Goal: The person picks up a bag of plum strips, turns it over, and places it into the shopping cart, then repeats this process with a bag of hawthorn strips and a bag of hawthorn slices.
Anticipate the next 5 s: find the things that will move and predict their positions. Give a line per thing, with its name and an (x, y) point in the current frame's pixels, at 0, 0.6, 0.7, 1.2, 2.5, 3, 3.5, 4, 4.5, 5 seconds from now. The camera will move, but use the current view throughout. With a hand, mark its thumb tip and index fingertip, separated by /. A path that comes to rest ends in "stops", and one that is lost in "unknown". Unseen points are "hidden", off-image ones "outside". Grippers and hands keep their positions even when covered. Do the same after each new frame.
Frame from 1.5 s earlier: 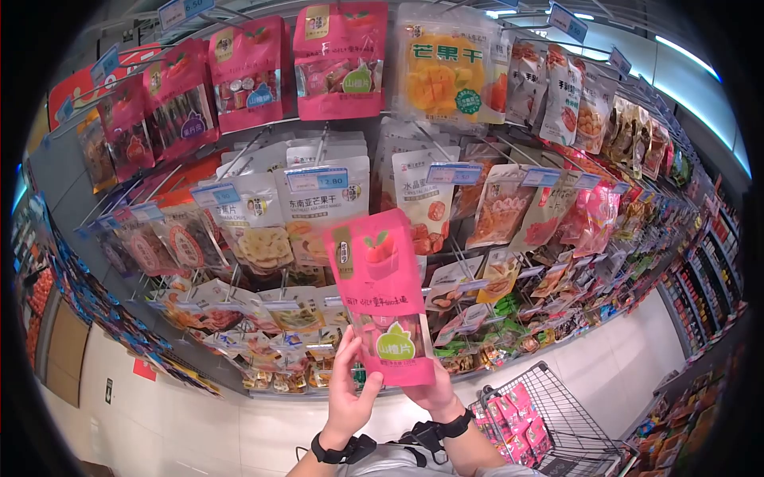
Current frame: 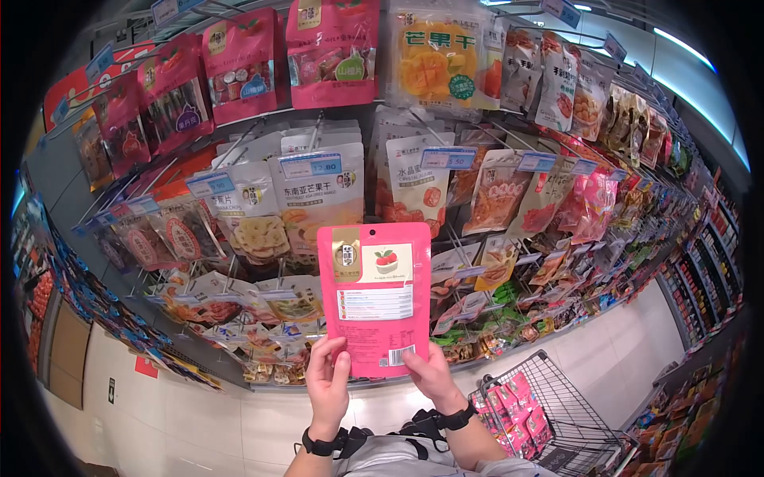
pink bag of hawthorn slices: (375, 301) (406, 314) (398, 312) (361, 300) (370, 344) (366, 313) (367, 328) (357, 335) (340, 333) (386, 322)
left hand: (345, 355)/(339, 338) (367, 381)/(365, 335) (370, 379)/(366, 335) (344, 356)/(327, 329) (340, 346)/(329, 338) (342, 349)/(324, 328) (330, 352)/(331, 330) (316, 343)/(327, 339) (301, 359)/(307, 343) (365, 358)/(358, 343)
right hand: (407, 352)/(395, 341) (406, 363)/(380, 328) (403, 360)/(386, 320) (406, 335)/(413, 304) (401, 335)/(400, 324) (405, 337)/(403, 321) (408, 338)/(398, 324) (401, 334)/(389, 331) (388, 350)/(378, 332) (419, 373)/(432, 346)

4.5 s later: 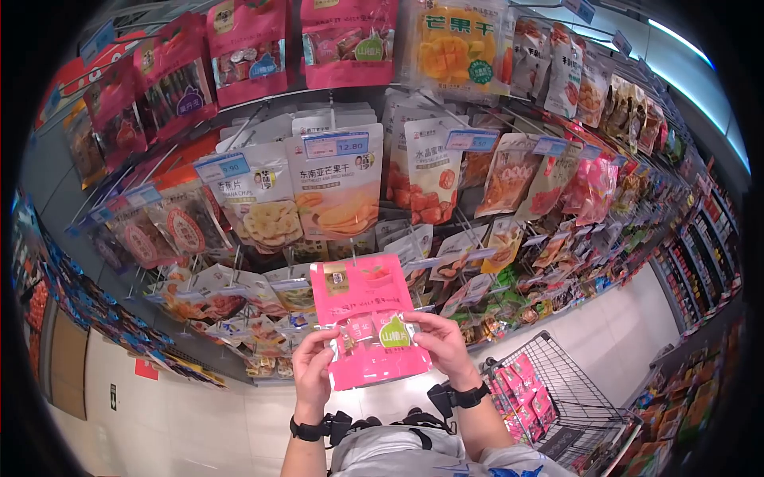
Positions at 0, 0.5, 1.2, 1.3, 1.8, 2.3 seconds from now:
pink bag of hawthorn slices: (368, 320) (409, 305) (571, 365) (571, 378) (537, 419) (530, 425)
left hand: (329, 350)/(333, 333) (391, 344)/(383, 329) (555, 349)/(551, 339) (559, 367)/(558, 360) (533, 407)/(535, 405) (521, 418)/(522, 416)
right hand: (417, 333)/(405, 316) (445, 356)/(454, 328) (581, 388)/(579, 380) (580, 399)/(577, 393) (541, 439)/(539, 442) (529, 440)/(540, 440)

